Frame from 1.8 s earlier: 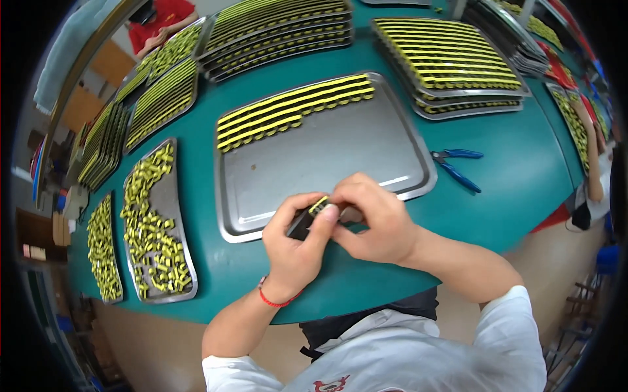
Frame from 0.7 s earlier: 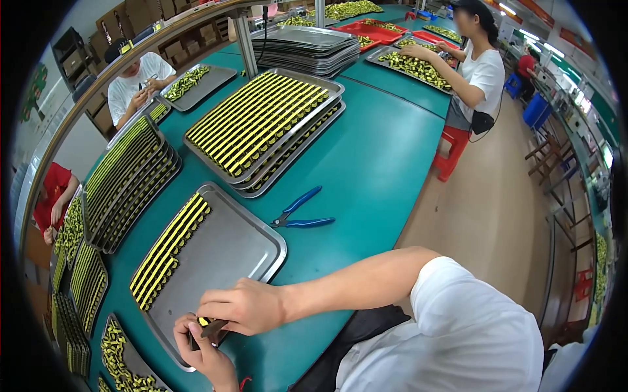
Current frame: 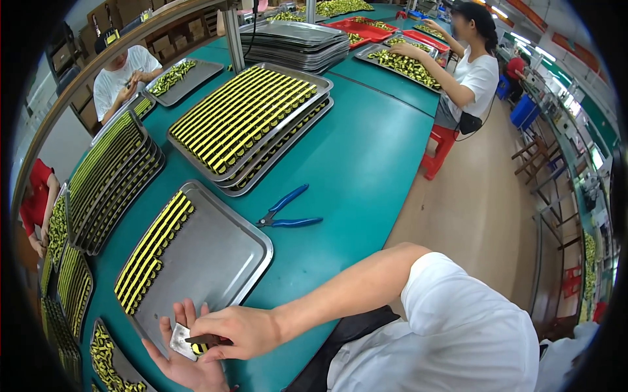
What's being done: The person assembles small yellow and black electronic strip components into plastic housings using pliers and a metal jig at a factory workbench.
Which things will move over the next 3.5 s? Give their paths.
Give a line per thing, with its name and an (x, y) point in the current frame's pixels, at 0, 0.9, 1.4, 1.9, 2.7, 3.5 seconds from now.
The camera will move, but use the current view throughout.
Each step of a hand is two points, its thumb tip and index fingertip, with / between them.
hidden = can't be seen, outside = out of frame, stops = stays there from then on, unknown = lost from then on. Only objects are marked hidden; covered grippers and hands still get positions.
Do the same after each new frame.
red-handled pliers: (206, 339) (208, 333) (210, 345) (230, 329) (229, 321) (218, 300)
dark square metal jig plate: (182, 342) (188, 341) (188, 350) (188, 346) (194, 342) (205, 333)
small yellow and black component: (198, 347) (200, 342) (200, 352) (209, 341) (210, 336) (204, 331)
left hand: (147, 338)/(166, 321) (154, 342)/(175, 314) (157, 351)/(177, 322) (160, 352)/(186, 310) (166, 344)/(195, 307) (190, 318)/(189, 297)
right hand: (210, 362)/(196, 339) (208, 354)/(208, 335) (208, 361)/(202, 344) (222, 352)/(206, 332) (220, 347)/(208, 328) (209, 315)/(201, 310)

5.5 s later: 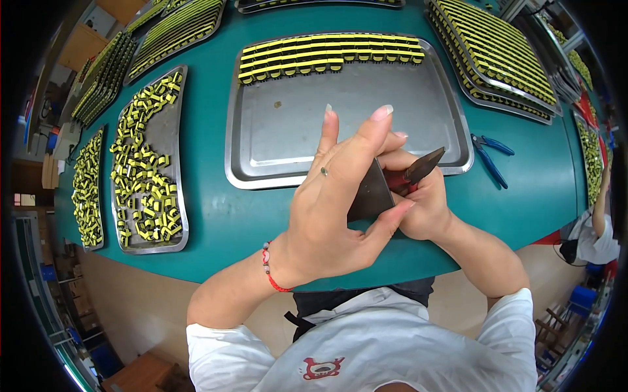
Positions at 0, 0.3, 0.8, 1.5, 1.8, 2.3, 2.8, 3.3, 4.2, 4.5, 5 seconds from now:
red-handled pliers: (410, 176) (400, 177) (405, 180) (422, 256) (423, 242) (378, 210) (376, 210) (375, 205) (380, 202) stops
dark square metal jig plate: (370, 194) (361, 191) (347, 187) (329, 181) (329, 178) (311, 169) (331, 172) (320, 172) (316, 173) (317, 172) (321, 179)
small yellow and black component: hidden (355, 175) (367, 181) (382, 195) (383, 186) (342, 142) (355, 153) (352, 146) (348, 144) (348, 142) (354, 145)
left hand: (400, 202)/(373, 103) (363, 177)/(380, 136) (346, 154)/(373, 144) (370, 167)/(381, 173) (378, 170)/(384, 162) (353, 150)/(348, 122) (348, 160)/(365, 128) (350, 156)/(362, 127) (352, 152)/(358, 126) (352, 150)/(357, 125) (351, 156)/(362, 128)
right hand: (370, 199)/(361, 165) (355, 197)/(359, 169) (357, 206)/(366, 173) (372, 213)/(400, 201) (371, 204)/(399, 189) (396, 245)/(364, 233) (393, 248)/(361, 239) (391, 243)/(363, 233) (399, 244)/(364, 228) (398, 242)/(362, 227) (403, 236)/(371, 225)

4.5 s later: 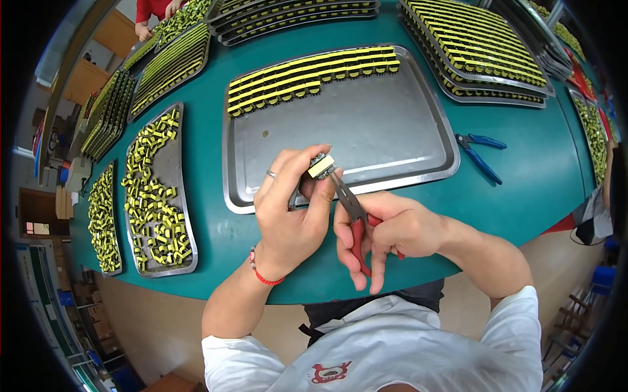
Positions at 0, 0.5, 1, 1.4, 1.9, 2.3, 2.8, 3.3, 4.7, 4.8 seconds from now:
red-handled pliers: (359, 217) (362, 214) (372, 199) (390, 223) (389, 137) (332, 80) (324, 78) (355, 106) (397, 136) (405, 133)
dark square metal jig plate: (296, 197) (302, 202) (298, 189) (310, 200) (307, 178) (294, 166) (295, 165) hidden hidden hidden
small yellow and black component: (321, 167) (327, 168) (327, 169) (345, 184) (360, 132) (331, 87) (321, 84) (330, 84) stops
left hand: (328, 172)/(327, 150) (328, 177)/(332, 151) (341, 177)/(334, 161) (363, 200)/(347, 175) (333, 165)/(330, 162) (319, 146)/(313, 148) (317, 146)/(312, 148) (279, 142)/(284, 145) (182, 185)/(167, 188) (176, 184)/(168, 187)
right hand: (381, 254)/(344, 243) (385, 248)/(353, 240) (385, 235)/(358, 223) (358, 203)/(361, 186) (358, 147)/(366, 126) (335, 91)/(339, 82) (330, 86)/(334, 81) (343, 100)/(348, 102) (408, 129)/(382, 140) (415, 129)/(391, 137)

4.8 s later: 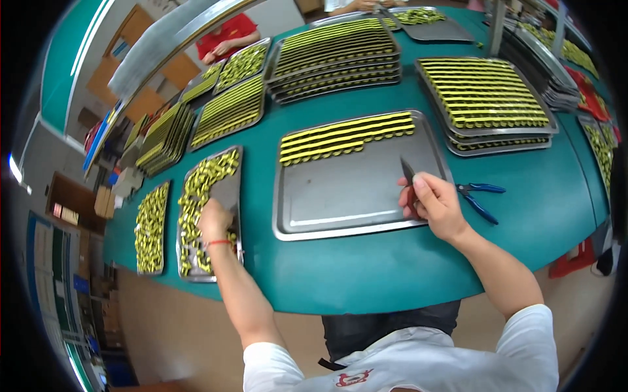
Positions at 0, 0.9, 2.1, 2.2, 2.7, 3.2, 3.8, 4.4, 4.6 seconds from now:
red-handled pliers: (411, 183) (376, 198) (362, 218) (375, 225) (365, 243) (365, 242) (366, 238) (365, 241) (370, 241)
dark square metal jig plate: hidden hidden (310, 210) (326, 214) (324, 229) (325, 231) (328, 226) stops
small yellow and black component: hidden (283, 179) (322, 200) (343, 203) (343, 210) (347, 213) stops
left hand: (230, 210)/(222, 211) (271, 166)/(283, 162) (332, 205)/(326, 189) (347, 211)/(342, 193) (341, 217)/(343, 196) (347, 218)/(350, 200) stops
right hand: (417, 180)/(402, 187) (387, 209)/(377, 202) (370, 247)/(351, 229) (384, 258)/(363, 242) (381, 270)/(354, 259) (375, 270)/(356, 259) (380, 265)/(360, 257) (382, 269)/(356, 262) (386, 267)/(362, 264)

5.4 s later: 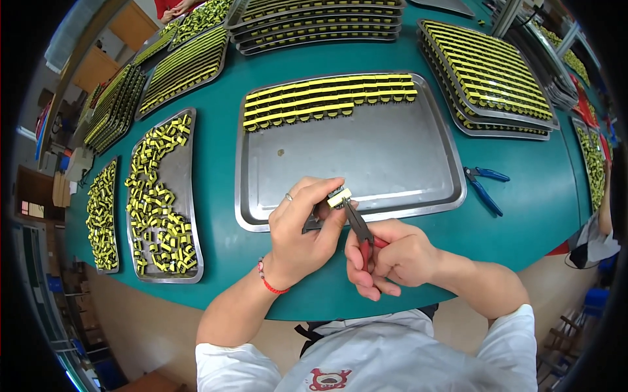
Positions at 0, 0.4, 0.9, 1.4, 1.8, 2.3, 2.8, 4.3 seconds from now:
red-handled pliers: (365, 237) (383, 226) (389, 228) (382, 225) (373, 223) (396, 202) (383, 210) (393, 222)
dark square metal jig plate: (311, 224) (324, 221) (323, 217) (330, 223) (339, 212) (329, 213) (340, 214) (346, 238)
small yellow and black component: (339, 198) (351, 208) (349, 227) (346, 228) (346, 226) (331, 216) (347, 217) hidden
left hand: (332, 206)/(339, 182) (364, 215)/(356, 200) (273, 179)/(347, 166) (299, 212)/(368, 182) (321, 200)/(368, 178) (341, 196)/(341, 168) (353, 224)/(356, 161) (385, 250)/(348, 171)
right hand: (387, 273)/(360, 267) (352, 234)/(368, 204) (353, 244)/(356, 213) (348, 245)/(352, 217) (344, 242)/(349, 215) (367, 213)/(362, 198) (351, 234)/(350, 208) (362, 247)/(353, 222)

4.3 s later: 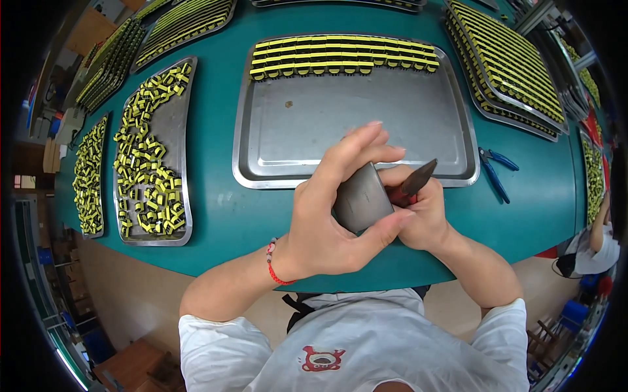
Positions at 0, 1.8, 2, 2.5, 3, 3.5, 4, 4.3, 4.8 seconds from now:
red-handled pliers: (409, 188) (428, 222) (423, 189) (444, 139) (424, 78) (381, 59) (382, 57) (401, 124) (372, 202)
dark square metal jig plate: (362, 199) (306, 150) (293, 148) hidden hidden hidden (188, 161) (294, 103) (304, 158)
small yellow and black component: hidden (406, 180) (400, 164) (412, 132) (404, 85) (382, 69) stops
small yellow and black component: hidden hidden hidden hidden hidden hidden (188, 116) (320, 89) (332, 142)
left hand: (403, 217)/(373, 124) (316, 117)/(337, 128) (279, 108)/(308, 127) unknown
right hand: (375, 212)/(365, 185) (376, 202)/(412, 174) (381, 177)/(411, 148) (411, 143)/(420, 118) (404, 94)/(411, 82) (383, 74)/(391, 67) (385, 75)/(389, 60) (401, 154)/(383, 120) (392, 240)/(355, 224)

